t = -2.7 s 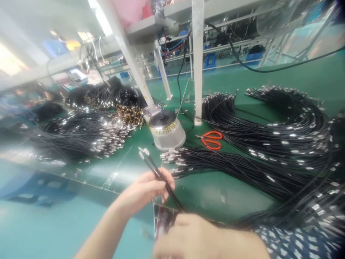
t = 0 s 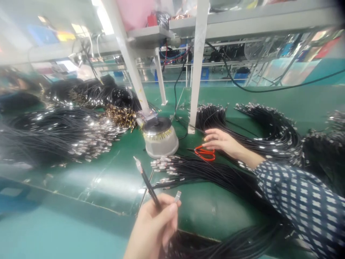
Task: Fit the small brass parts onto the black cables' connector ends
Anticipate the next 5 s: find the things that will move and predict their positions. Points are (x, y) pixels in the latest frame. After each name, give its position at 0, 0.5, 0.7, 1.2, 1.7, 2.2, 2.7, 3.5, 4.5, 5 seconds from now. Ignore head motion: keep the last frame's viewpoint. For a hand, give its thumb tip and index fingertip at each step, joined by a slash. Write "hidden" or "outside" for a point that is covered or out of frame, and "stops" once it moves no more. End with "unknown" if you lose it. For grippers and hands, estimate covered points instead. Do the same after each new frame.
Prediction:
red-handled scissors: (204, 152) (202, 149) (204, 134) (212, 161) (230, 193) (250, 231) (253, 238) (253, 242) (248, 239) (242, 213)
small bunch of black cables: (151, 191) (150, 193) (150, 191) (153, 193) (171, 210) (183, 218) (179, 222) (177, 227) (169, 220) (161, 210)
left hand: (179, 201)/(176, 207) (179, 203)/(176, 209) (180, 202)/(177, 209) (181, 204)/(178, 209) (195, 222)/(196, 227) (203, 234)/(210, 242) (200, 238)/(207, 246) (200, 240)/(207, 249) (200, 240)/(205, 249) (198, 231)/(194, 235)
right hand: (210, 142)/(204, 133) (210, 147)/(201, 144) (213, 140)/(205, 132) (213, 170)/(207, 154) unknown

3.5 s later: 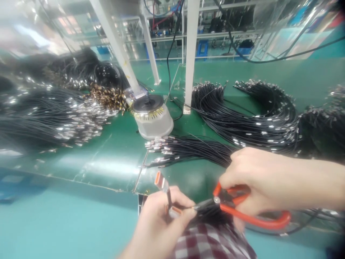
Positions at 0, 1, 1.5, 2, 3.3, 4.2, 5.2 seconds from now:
red-handled scissors: (240, 206) (235, 204) (231, 182) (197, 131) (200, 130) stops
small bunch of black cables: (169, 199) (160, 194) (152, 185) (131, 185) (134, 185) (132, 189) (122, 191)
small brass-coloured piece: hidden hidden hidden hidden (166, 185) (161, 188) (156, 188)
left hand: (190, 209)/(197, 215) (190, 208)/(195, 215) (188, 201)/(185, 204) (166, 190)/(165, 197) (163, 188)/(160, 190) (164, 191)/(162, 195) (154, 185)/(154, 193)
right hand: (234, 215)/(251, 203) (225, 220)/(247, 199) (213, 199)/(229, 191) (199, 126)/(196, 124) (165, 187)/(168, 171) (161, 187)/(164, 169) (162, 176)/(170, 167)

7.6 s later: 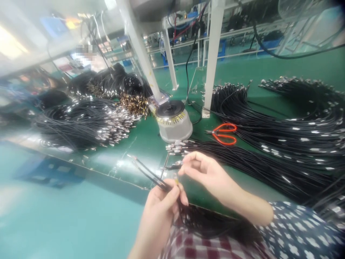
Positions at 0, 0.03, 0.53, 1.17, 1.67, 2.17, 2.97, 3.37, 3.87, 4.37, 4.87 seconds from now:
small bunch of black cables: (156, 180) (157, 179) (163, 180) (164, 178) (164, 174) (166, 177) (163, 179) (164, 178) (163, 185) (165, 190) (165, 190)
small brass-coloured piece: hidden hidden hidden hidden hidden hidden (181, 116) (179, 112) (188, 145) (194, 183) (198, 186)
left hand: (183, 183)/(181, 192) (183, 182)/(182, 191) (175, 184)/(181, 186) (180, 191)/(182, 183) (178, 167)/(180, 171) (190, 175)/(184, 182) (189, 179)/(187, 182) (190, 179)/(188, 183) (191, 182)/(189, 183) (196, 189)/(192, 188) (195, 186)/(191, 186)
right hand: (180, 169)/(183, 165) (180, 169)/(181, 167) outside/(161, 252) (182, 206)/(186, 205) (203, 232)/(199, 222) (206, 245)/(203, 238) (181, 113)/(183, 116) (180, 114)/(183, 114) (187, 147)/(189, 148) (194, 184)/(200, 187) (198, 191)/(204, 192)

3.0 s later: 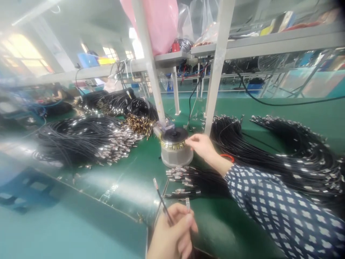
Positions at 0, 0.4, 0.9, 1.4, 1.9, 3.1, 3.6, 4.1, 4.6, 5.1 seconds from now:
small bunch of black cables: (166, 210) (167, 210) (166, 218) (169, 225) (169, 225) (169, 227) (167, 222) (169, 222) (170, 222) (169, 226)
small brass-coloured piece: (185, 142) (184, 138) (193, 174) (199, 219) (204, 223) (200, 222) (196, 218) (194, 217) (196, 219) (198, 221)
left hand: (194, 213)/(190, 217) (195, 213)/(191, 217) (196, 217)/(193, 218) (202, 226)/(197, 225) (200, 223)/(195, 222) (205, 229)/(199, 230) (195, 215)/(195, 228) (202, 221)/(192, 224) (205, 223)/(191, 228) (208, 229)/(201, 234)
right hand: (186, 140)/(187, 142) (185, 141)/(187, 141) (192, 176)/(194, 177) (199, 220)/(205, 224) (203, 229)/(210, 231) (202, 221)/(209, 226) (198, 219)/(205, 227) (198, 217)/(202, 225) (199, 222)/(206, 226) (201, 224)/(206, 230)

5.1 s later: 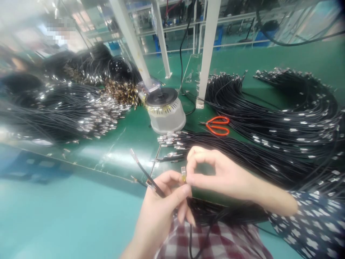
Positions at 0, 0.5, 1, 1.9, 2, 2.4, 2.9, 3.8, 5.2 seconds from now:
small bunch of black cables: (154, 185) (154, 185) (153, 186) (155, 184) (155, 184) (154, 185) (158, 177) (160, 168) (169, 178)
left hand: (194, 184)/(187, 188) (193, 185)/(187, 189) (188, 181)/(186, 191) (190, 184)/(187, 195) (191, 186)/(186, 193) (191, 188)/(189, 197) (191, 182)/(189, 183) (169, 179)/(171, 181) (195, 179)/(189, 186)
right hand: (187, 180)/(192, 184) (188, 179)/(194, 184) (187, 178)/(193, 183) (184, 178)/(191, 185) (184, 178)/(191, 185) (180, 184)/(183, 182) (181, 167)/(179, 170) (153, 236)/(151, 237) (199, 181)/(194, 178)

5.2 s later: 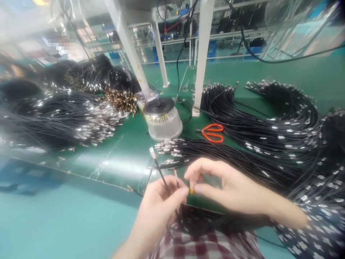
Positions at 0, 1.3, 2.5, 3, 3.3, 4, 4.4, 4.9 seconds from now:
small brass-coloured piece: (192, 191) (186, 183) (186, 184) (186, 184) (185, 183) (181, 180) (180, 178) (181, 177)
left hand: (191, 186)/(186, 193) (193, 188)/(184, 194) (194, 189)/(184, 195) (194, 190)/(184, 195) (189, 185)/(185, 193) (180, 179)/(179, 191) (183, 182)/(178, 189) (187, 182)/(180, 185)
right hand: (195, 188)/(190, 185) (188, 182)/(192, 187) (189, 182)/(194, 189) (189, 182)/(194, 188) (186, 181)/(193, 189) (183, 179)/(186, 187) (182, 177)/(186, 186) (181, 173)/(187, 182)

